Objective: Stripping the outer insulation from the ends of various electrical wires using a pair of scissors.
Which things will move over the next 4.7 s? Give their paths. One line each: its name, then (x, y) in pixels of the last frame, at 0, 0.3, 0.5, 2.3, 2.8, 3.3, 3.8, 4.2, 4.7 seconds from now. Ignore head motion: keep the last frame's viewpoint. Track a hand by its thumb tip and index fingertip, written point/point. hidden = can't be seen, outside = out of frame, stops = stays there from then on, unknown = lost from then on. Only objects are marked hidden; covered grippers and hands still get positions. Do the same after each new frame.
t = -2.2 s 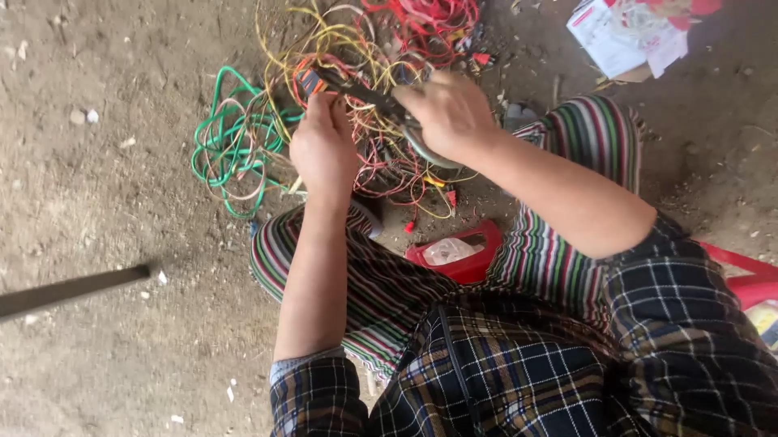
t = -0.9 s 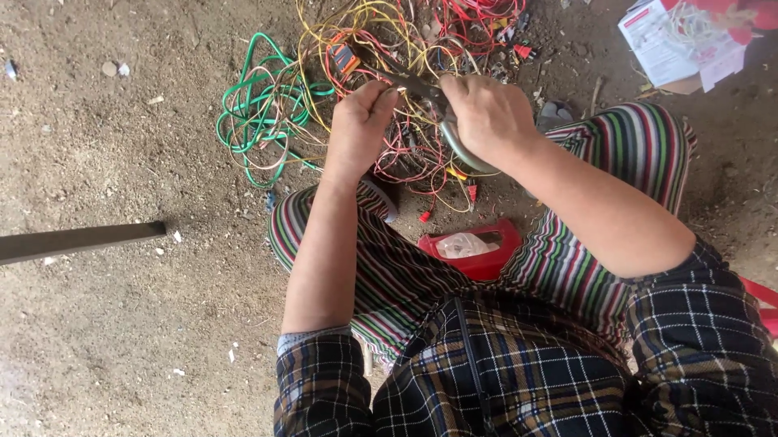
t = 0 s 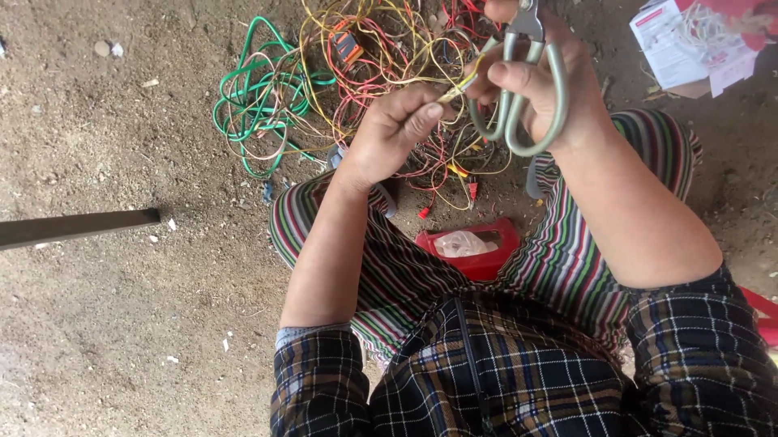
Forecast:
large scissors with grey-green handles: (525, 36) (536, 39) (530, 44) (551, 56) (564, 37) (558, 37) (563, 1) outside (498, 53)
short yellow sheathed cable: (447, 96) (459, 90) (456, 84) (490, 120) (487, 114) (476, 107) (481, 61) (398, 137) (365, 152)
left hand: (439, 111)/(451, 116) (451, 102)/(449, 103) (445, 96)/(446, 90) unknown
right hand: (493, 74)/(491, 15) (497, 71)/(504, 19) (488, 73)/(498, 28) (528, 85)/(548, 31) (526, 79)/(547, 23) (519, 64)/(530, 20) (517, 39)/outside (514, 90)/outside (499, 109)/(499, 27)

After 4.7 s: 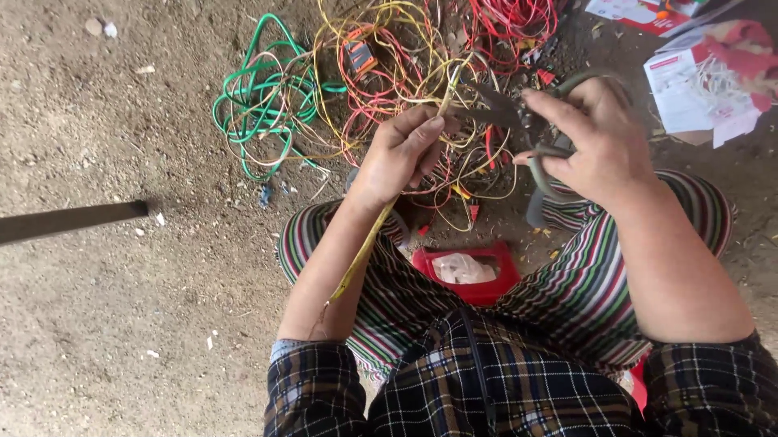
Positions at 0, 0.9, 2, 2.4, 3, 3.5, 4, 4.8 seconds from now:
large scissors with grey-green handles: (525, 119) (509, 132) (496, 140) (486, 136) (494, 155) (493, 145) (489, 134) (474, 139)
short yellow sheathed cable: (387, 211) (376, 222) (382, 244) (393, 250) (412, 220) (390, 220) (381, 232) (407, 230)
left hand: (438, 119)/(458, 126) (422, 134)/(442, 148) (418, 142)/(418, 147) (408, 127)/(403, 125) (404, 118)/(393, 99) (404, 116)/(419, 124) (404, 124)/(426, 144) (408, 131)/(425, 145)
right hand: (519, 170)/(530, 97) (514, 147)/(504, 109) (510, 146)/(496, 125) (502, 146)/(488, 121) (488, 189)/(476, 158) (483, 182)/(492, 127) (478, 189)/(492, 110) (473, 157)/(478, 122)

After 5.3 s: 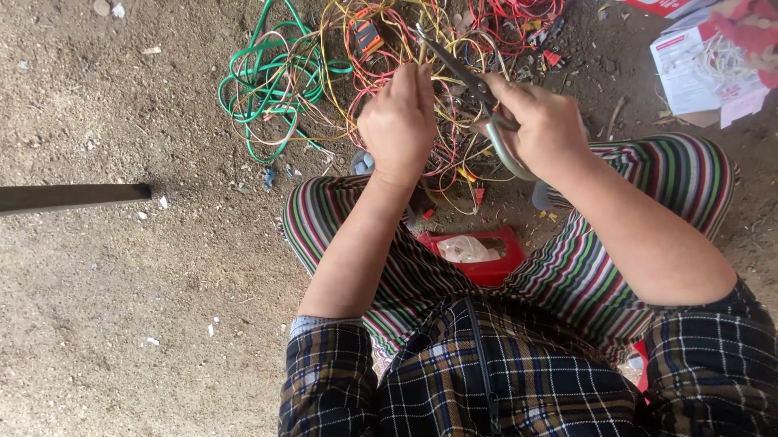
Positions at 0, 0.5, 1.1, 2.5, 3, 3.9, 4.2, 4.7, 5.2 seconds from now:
large scissors with grey-green handles: (485, 96) (478, 98) (477, 110) (490, 93) (487, 87) (488, 97) (498, 103) (508, 97) (508, 80)
short yellow sheathed cable: (422, 61) (425, 159) (409, 51) (429, 155) (424, 158) (420, 65) (344, 129) (443, 49) (440, 55)
left hand: (423, 68)/(423, 84) (416, 74)/(431, 91) (413, 68)/(410, 69) (398, 62)/(417, 80) (403, 67)/(420, 87) (422, 82)/(424, 100) (422, 65)/(416, 85) (440, 64)/(447, 85) (433, 70)/(450, 92)
right hand: (476, 123)/(486, 77) (468, 129)/(478, 79) (463, 148)/(465, 98) (473, 148)/(498, 73) (472, 124)/(498, 61) (472, 125)/(492, 75) (489, 128)/(495, 88) (490, 149)/(511, 80) (483, 145)/(518, 51)

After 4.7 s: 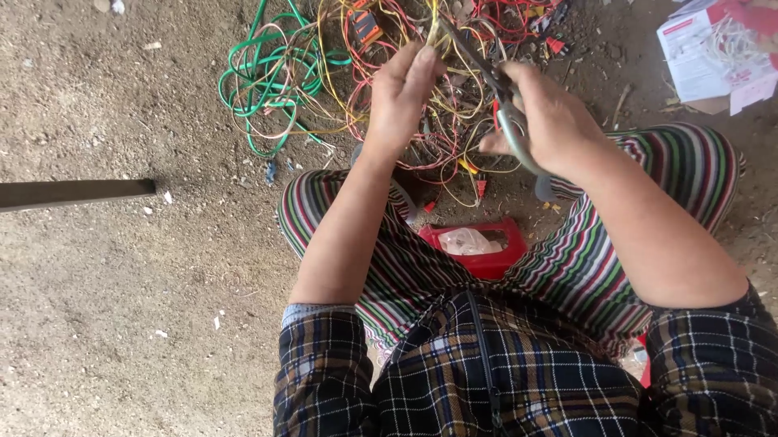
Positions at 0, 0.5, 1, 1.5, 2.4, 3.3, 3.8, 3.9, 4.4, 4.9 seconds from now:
large scissors with grey-green handles: (501, 87) (501, 70) (496, 84) (493, 88) (482, 79) (579, 32) (552, 52) (548, 55) (513, 82) (538, 71)
short yellow sheathed cable: (433, 39) (428, 45) (418, 144) (435, 75) (349, 128) (463, 70) (491, 104) (490, 105) (489, 117) (498, 129)
left hand: (429, 54)/(438, 76) (421, 61)/(439, 83) (427, 84)/(437, 112) (425, 87)/(429, 118) (427, 67)/(417, 91) (455, 89)/(468, 100) (484, 118)/(484, 101) (483, 116)/(484, 103) (482, 130)/(492, 144) (488, 140)/(496, 155)
right hand: (484, 141)/(504, 70) (477, 137)/(509, 39) (472, 129)/(494, 50) (470, 118)/(486, 54) (467, 98)/(484, 55) (557, 90)/(544, 9) (513, 94)/(525, 48) (511, 94)/(524, 47) (496, 104)/(500, 66) (504, 108)/(512, 55)

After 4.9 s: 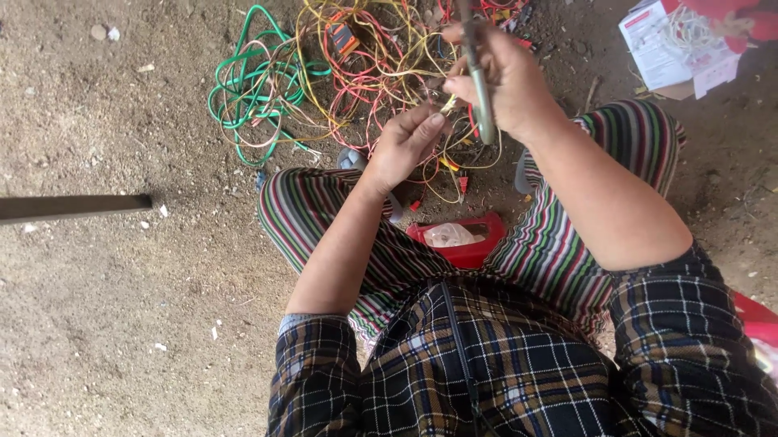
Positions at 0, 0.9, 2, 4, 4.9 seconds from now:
large scissors with grey-green handles: (472, 51) (453, 63) (459, 65) (455, 294) hidden
short yellow sheathed cable: (445, 108) (418, 106) (428, 104) (500, 251) (456, 273)
left hand: (438, 119)/(448, 134) (383, 428)/outside (465, 424)/(484, 402) outside unknown
right hand: (448, 87)/(446, 38) (435, 87)/(432, 45) (443, 88)/(444, 42) (449, 300)/(443, 277) (421, 317)/(413, 319)

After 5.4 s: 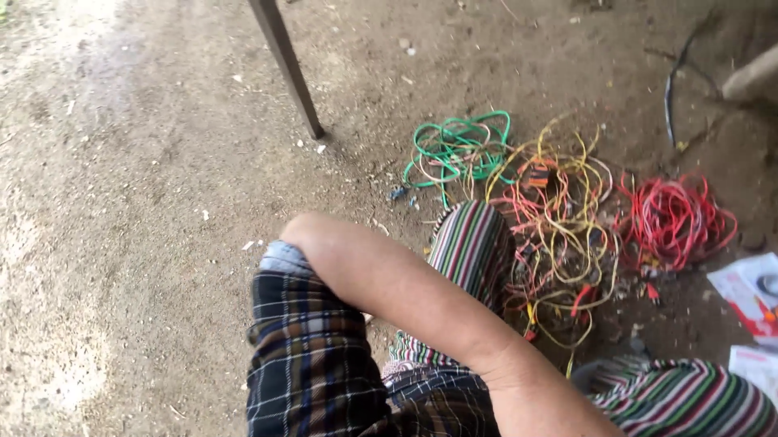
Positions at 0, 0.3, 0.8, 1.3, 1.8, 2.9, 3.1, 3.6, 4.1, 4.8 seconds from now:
large scissors with grey-green handles: hidden hidden outside outside (733, 259) (672, 241) stops
short yellow sheathed cable: (570, 362) (596, 329) (640, 274) (684, 219) (680, 202) (637, 192) (639, 193) (630, 195) stops
right hand: (556, 297)/(540, 285) (589, 281)/(574, 261) (760, 241)/(742, 237) outside/(769, 216) (699, 275)/(728, 250) (631, 266)/(689, 219) (635, 257)/(686, 217) (640, 254)/(698, 221) (643, 255)/(695, 222) (634, 268)/(694, 225)

